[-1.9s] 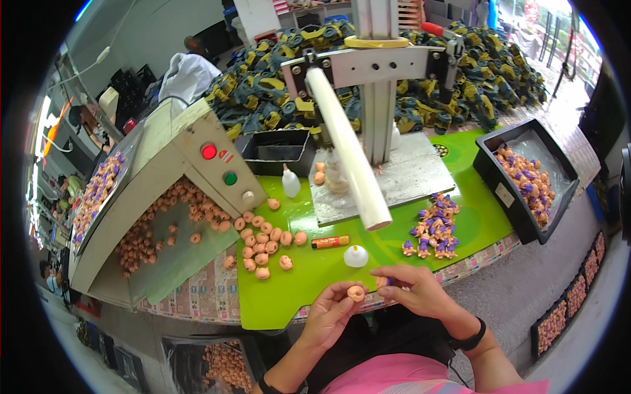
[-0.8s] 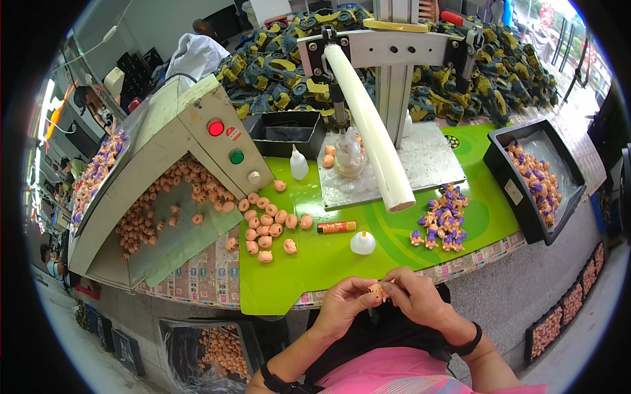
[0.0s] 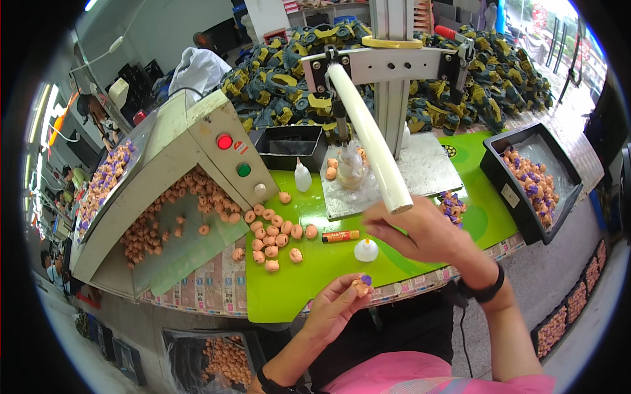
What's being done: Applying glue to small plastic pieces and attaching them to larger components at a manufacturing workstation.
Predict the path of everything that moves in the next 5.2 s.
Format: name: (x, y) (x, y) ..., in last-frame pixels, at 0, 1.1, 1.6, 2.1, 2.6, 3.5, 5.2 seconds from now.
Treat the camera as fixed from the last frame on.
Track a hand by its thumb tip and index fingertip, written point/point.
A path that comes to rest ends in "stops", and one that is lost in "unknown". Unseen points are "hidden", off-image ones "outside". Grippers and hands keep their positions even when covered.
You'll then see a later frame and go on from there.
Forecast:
white press lever: (369, 136) (369, 136) (369, 136) (323, 31) (368, 109) (382, 133) (382, 133)
glue bottle with yellow tip: (366, 250) (366, 250) (366, 250) (366, 250) (366, 250) (366, 250) (391, 283)
peach doll head: (360, 289) (326, 217) (354, 171) (353, 174) hidden hidden hidden
purple doll body: (366, 281) (320, 210) (343, 188) (361, 171) hidden hidden hidden
left hand: (354, 288)/(360, 278) (323, 219)/(326, 212) (356, 173)/(350, 169) (356, 176)/(347, 169) (359, 197)/(346, 174) (290, 258)/(280, 248) (338, 284)/(344, 271)
right hand: (374, 231)/(366, 219) (400, 184)/(397, 178) (536, 169)/(542, 162) (324, 68)/(345, 17) (359, 186)/(362, 163) (409, 271)/(408, 244) (380, 296)/(393, 275)

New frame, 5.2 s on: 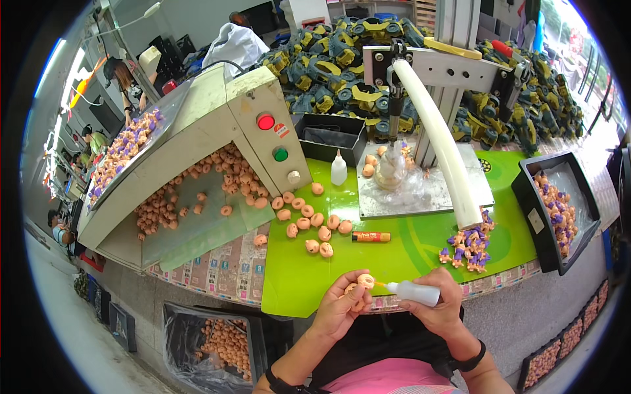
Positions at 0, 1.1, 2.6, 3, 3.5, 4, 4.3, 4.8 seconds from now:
white press lever: (441, 140) (441, 140) (441, 140) (441, 140) (427, 140) (384, 19) stops
glue bottle with yellow tip: (416, 293) (420, 277) (388, 248) stops
peach doll head: (366, 282) (365, 282) (397, 295) (400, 298) (381, 290) (341, 282) (329, 273) (301, 252)
purple doll body: hidden hidden (409, 288) (409, 293) (382, 279) (340, 272) (325, 262) (292, 242)
handful of peach doll heads: (354, 297) (351, 295) (386, 317) (382, 305) (370, 309) (336, 307) (320, 298) (294, 276)
left hand: (358, 286)/(365, 273) (360, 290)/(363, 276) (387, 297)/(400, 288) (396, 303)/(400, 291) (374, 293)/(381, 283) (331, 288)/(341, 280) (321, 277)/(327, 267) (296, 254)/(299, 246)
right hand: (400, 304)/(416, 284) (409, 283)/(422, 267) (416, 288)/(416, 278) (414, 295)/(413, 285) (412, 222)/(404, 205) (413, 68)/(418, 38) (399, 185)/(397, 176) (540, 186)/(540, 176)

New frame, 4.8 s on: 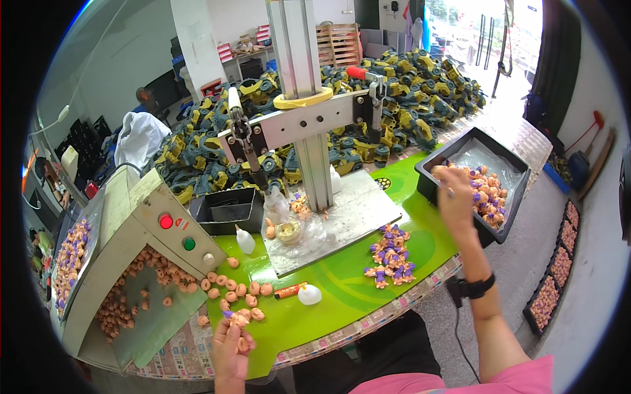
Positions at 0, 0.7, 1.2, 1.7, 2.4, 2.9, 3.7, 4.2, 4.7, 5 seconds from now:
white press lever: (235, 101) (235, 101) (235, 101) (259, 183) (289, 203) stops
glue bottle with yellow tip: (310, 295) (310, 295) (310, 295) (310, 295) (313, 291) (350, 317) (352, 319) (360, 321) (326, 298) (323, 299)
peach doll head: (239, 320) (287, 228) (285, 228) hidden hidden hidden hidden hidden hidden hidden
purple doll body: (228, 314) (266, 258) (291, 223) hidden hidden hidden hidden hidden hidden hidden
handful of peach doll heads: (242, 343) hidden hidden (273, 237) (284, 331) (305, 332) (310, 331) (307, 330) (302, 329) (303, 335)
left hand: (235, 324)/(236, 316) (293, 227)/(291, 225) (294, 230)/(286, 226) (281, 236)/(275, 230) (281, 332)/(281, 314) (300, 332)/(301, 318) (305, 331)/(306, 318) (305, 333)/(302, 319) (307, 338)/(297, 323) (305, 345)/(294, 328)
right hand: (444, 180)/(440, 170) (405, 225)/(401, 218) (261, 156)/(255, 124) (223, 214)/(206, 167) (314, 299)/(313, 270) (345, 331)/(341, 304) (342, 331)/(350, 312) (349, 334)/(357, 315) (327, 307)/(326, 289) (343, 305)/(338, 282)

